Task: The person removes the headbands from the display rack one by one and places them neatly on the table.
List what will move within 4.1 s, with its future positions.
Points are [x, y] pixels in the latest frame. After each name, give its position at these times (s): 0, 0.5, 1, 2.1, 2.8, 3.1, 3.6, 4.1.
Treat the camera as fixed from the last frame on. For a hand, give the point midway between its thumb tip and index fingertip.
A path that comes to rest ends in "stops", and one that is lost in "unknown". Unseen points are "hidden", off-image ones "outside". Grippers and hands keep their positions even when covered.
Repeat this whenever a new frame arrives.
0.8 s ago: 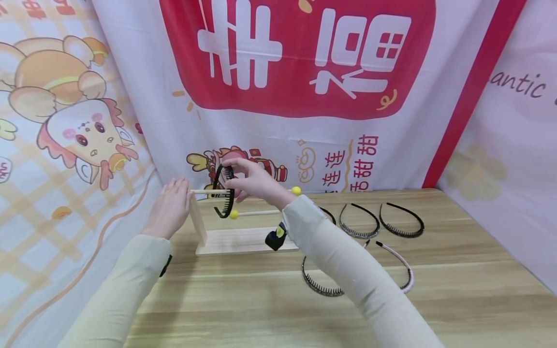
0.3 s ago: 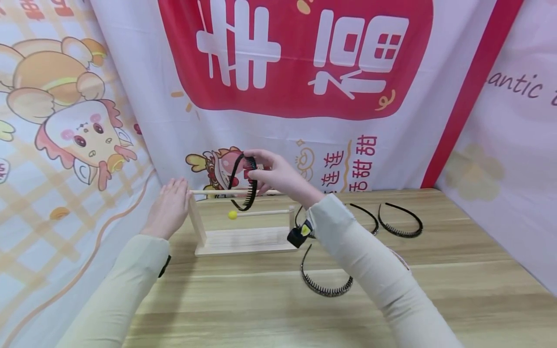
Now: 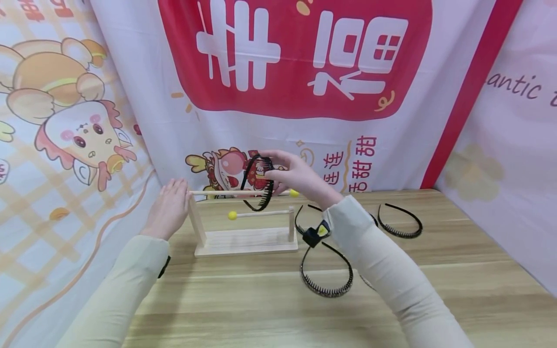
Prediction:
black toothed headband: [259, 183] [284, 182] [310, 182] [376, 193] [416, 210] [427, 223] [436, 242] [439, 260]
right hand: [257, 163] [286, 162] [314, 164] [386, 178] [428, 199] [438, 212] [451, 233] [457, 269]

